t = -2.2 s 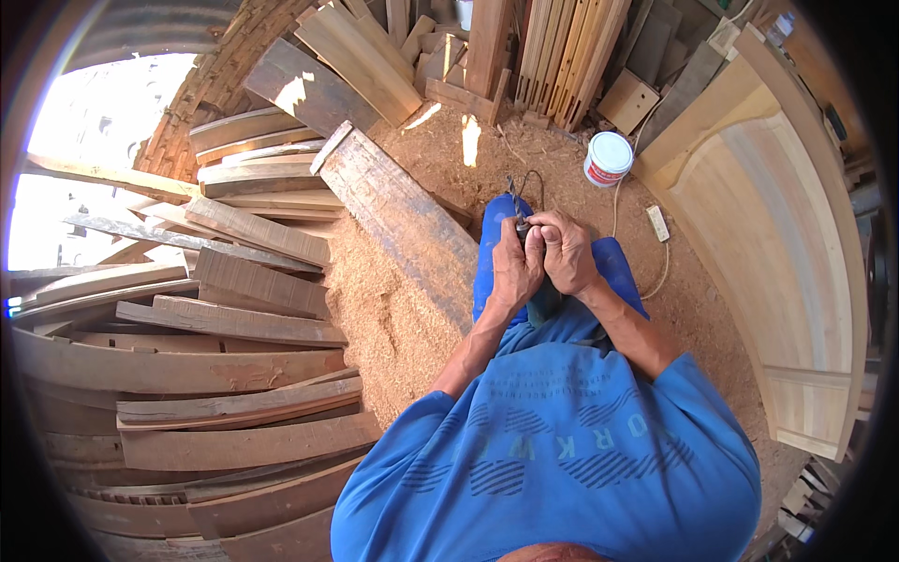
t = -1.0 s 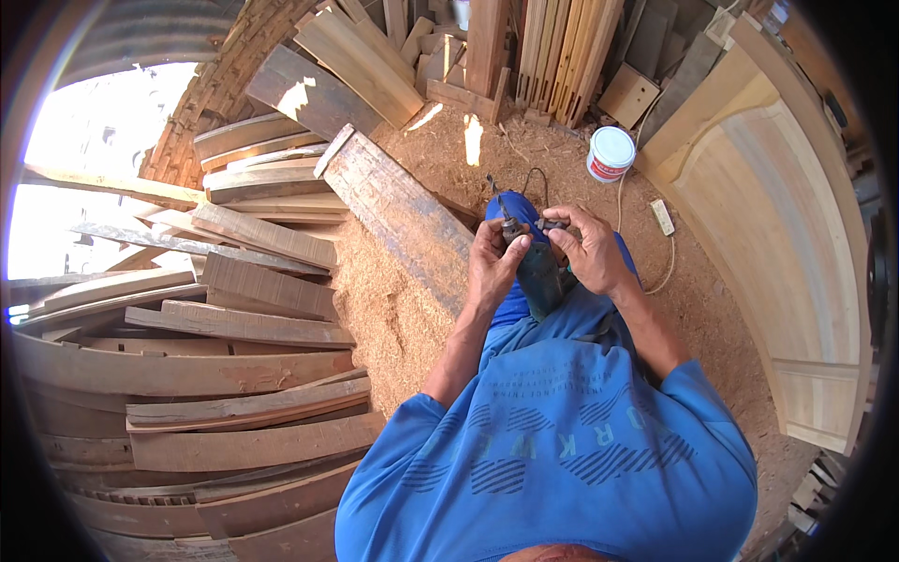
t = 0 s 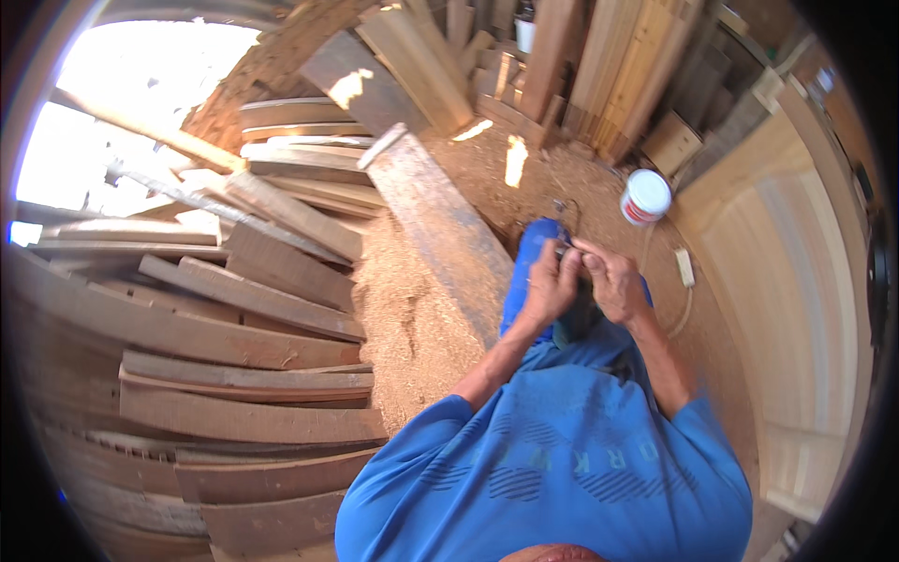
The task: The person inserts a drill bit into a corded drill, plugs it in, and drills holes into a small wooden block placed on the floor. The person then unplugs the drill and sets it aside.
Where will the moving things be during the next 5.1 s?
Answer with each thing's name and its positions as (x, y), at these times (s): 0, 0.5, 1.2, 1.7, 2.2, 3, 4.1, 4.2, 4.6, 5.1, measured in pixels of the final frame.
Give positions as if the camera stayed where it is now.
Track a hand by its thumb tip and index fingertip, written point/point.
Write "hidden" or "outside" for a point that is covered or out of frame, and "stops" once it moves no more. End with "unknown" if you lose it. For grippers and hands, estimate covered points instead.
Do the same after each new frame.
teal corded electric drill: (575, 306) (578, 317) (564, 304) (550, 297) (585, 282) (595, 203) (621, 229) (626, 228) (624, 228) (636, 222)
small metal chuck key: (575, 249) (580, 254) (586, 261) (693, 269) (730, 230) (827, 140) (797, 101) (798, 101) hidden hidden
left hand: (575, 252)/(568, 250) (593, 257)/(576, 257) (562, 255)/(557, 250) (548, 261)/(543, 250) (583, 246)/(580, 247) (592, 167)/(592, 178) (610, 196)/(610, 207) (614, 193)/(614, 203) (614, 198)/(613, 207) (628, 195)/(625, 203)
right hand: (588, 254)/(581, 246) (605, 248)/(587, 251) (596, 258)/(596, 247) (696, 269)/(693, 264) (734, 230)/(734, 230) (827, 140)/(828, 139) (799, 100)/(802, 101) (799, 102)/(801, 102) (800, 105)/(799, 102) (795, 104)/(792, 98)

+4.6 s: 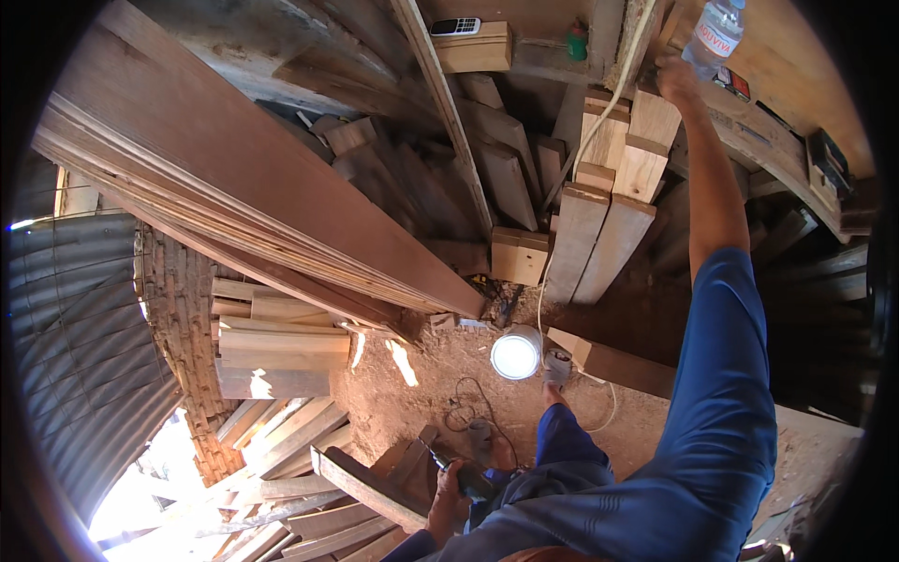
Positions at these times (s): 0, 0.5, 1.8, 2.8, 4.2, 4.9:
teal corded electric drill: (475, 483) (479, 479) (452, 450) (473, 476) (482, 471) (481, 471)
left hand: (458, 463)/(464, 461) (465, 459)/(470, 456) (425, 427)/(426, 418) (454, 449)/(455, 445) (464, 448)/(464, 443) (462, 442)/(464, 437)
right hand: (659, 70)/(654, 61) (650, 83)/(641, 70) (658, 148)/(650, 145) (643, 85)/(640, 73) (664, 72)/(664, 67) (654, 72)/(662, 74)

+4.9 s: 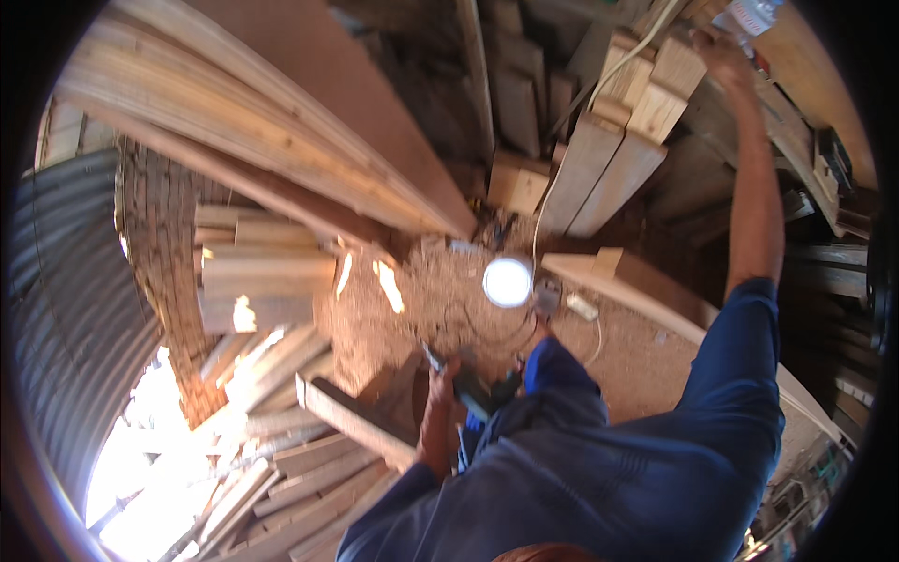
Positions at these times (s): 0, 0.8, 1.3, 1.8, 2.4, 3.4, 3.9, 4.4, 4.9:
teal corded electric drill: (473, 393) (448, 410) (507, 439) (502, 418) (502, 424) (507, 444) (507, 444) (483, 437) (461, 457)
small wooden block with holes: (517, 184) (517, 184) (517, 184) (519, 183) (495, 221) (521, 360) (517, 347) stops
left hand: (455, 361)/(457, 356) (427, 392)/(433, 382) (488, 427)/(495, 420) (487, 409)/(496, 402) (490, 411)/(497, 404) (498, 440)/(502, 431) (498, 437)/(504, 424) (469, 431)/(473, 409) (461, 452)/(462, 433)
right hand: (696, 33)/(702, 37) (512, 316)/(515, 296) (548, 185)/(551, 163) (537, 177)/(551, 159) (519, 219)/(514, 199) (519, 350)/(519, 343) (478, 325)/(481, 323) (483, 408)/(479, 409) (482, 424)/(481, 423)

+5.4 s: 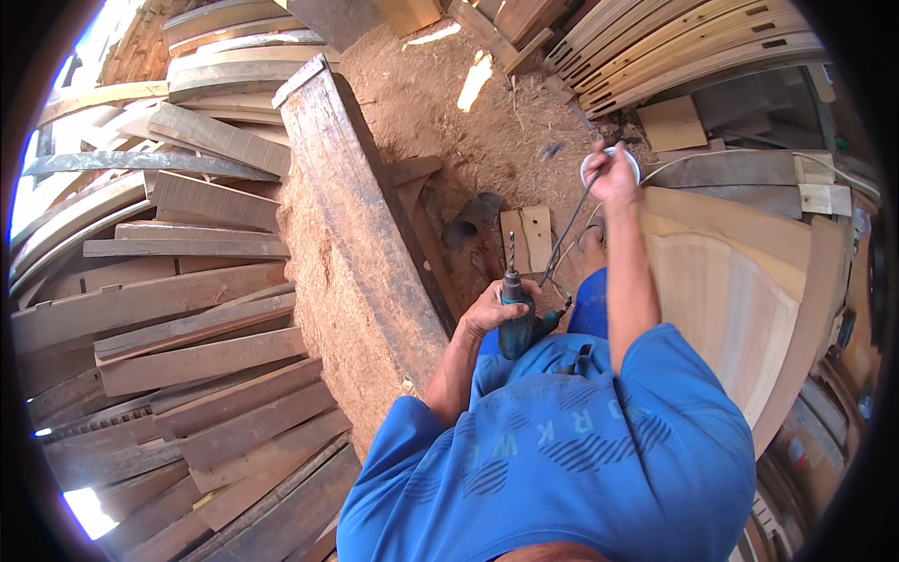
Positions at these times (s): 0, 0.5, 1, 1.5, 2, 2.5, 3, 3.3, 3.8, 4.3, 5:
teal corded electric drill: (517, 320) (478, 305) (476, 318) (571, 358) (605, 390) (582, 343) (582, 296) (587, 291) stops
white power strip: (629, 241) (629, 241) (629, 241) (629, 241) (629, 241) (629, 241) (629, 241) (600, 240) (595, 241) (599, 231) (606, 238)
left hand: (525, 314)/(536, 295) (489, 286)/(498, 274) (476, 285)/(482, 275) (566, 334)/(570, 319) (599, 358)/(609, 344) (573, 314)/(578, 305) (571, 284)/(570, 275) (578, 282)/(577, 271) stops
right hand: (618, 143)/(601, 141) (737, 305)/(735, 302) (708, 329)/(715, 328) (672, 336)/(676, 338) (684, 418)/(686, 427) (649, 278)/(652, 277) (623, 233)/(635, 225) (592, 256)/(595, 247) (607, 253)/(603, 246) (607, 248)/(607, 241) (612, 255)/(617, 245)

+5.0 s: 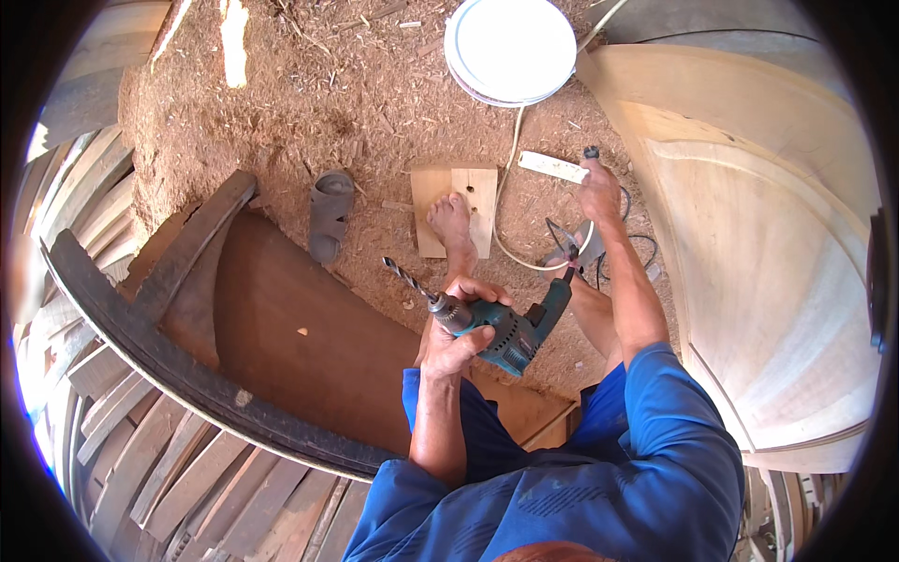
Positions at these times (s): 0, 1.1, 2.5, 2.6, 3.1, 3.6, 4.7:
teal corded electric drill: (503, 334) (504, 329) (486, 307) (488, 306) (483, 308) (502, 305) (511, 272)
white power strip: (553, 167) (546, 163) (497, 272) (499, 273) (501, 275) (606, 200) (603, 182)
left hand: (492, 333)/(490, 297) (498, 328)/(495, 293) (474, 282)/(472, 233) (481, 283)/(478, 234) (489, 284)/(482, 242) (486, 245)/(495, 239) (495, 230)/(511, 234)
right hand: (577, 180)/(582, 160) (567, 174)/(576, 154) (570, 292)/(571, 279) (566, 289)/(568, 279) (538, 294)/(551, 289) (604, 259)/(602, 220) (528, 313)/(536, 296)

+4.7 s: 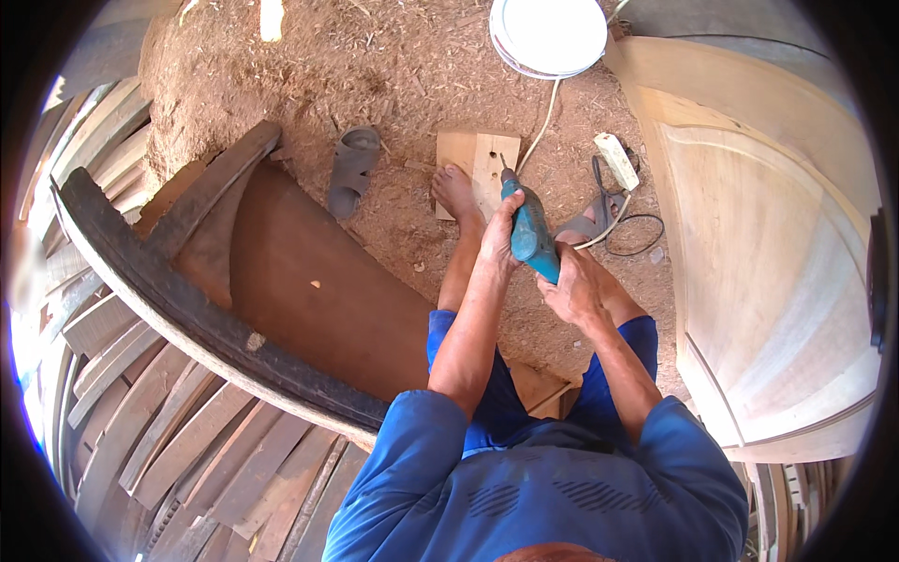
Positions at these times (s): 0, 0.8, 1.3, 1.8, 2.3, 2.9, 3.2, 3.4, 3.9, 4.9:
teal corded electric drill: (530, 232) (522, 203) (525, 202) (531, 201) (534, 203) (531, 200) (531, 199) (531, 200) (522, 196) (525, 195)
left hand: (518, 191)/(530, 198) (511, 182)/(530, 186) (515, 178)/(530, 183) (522, 176)/(531, 181) (525, 178)/(533, 184) (524, 176)/(532, 182) (523, 174)/(532, 179) (522, 174)/(535, 182) (505, 176)/(529, 182) (510, 173)/(530, 179)
right hand: (544, 271)/(553, 255) (529, 246)/(541, 225) (530, 243)/(544, 227) (532, 239)/(546, 229) unknown

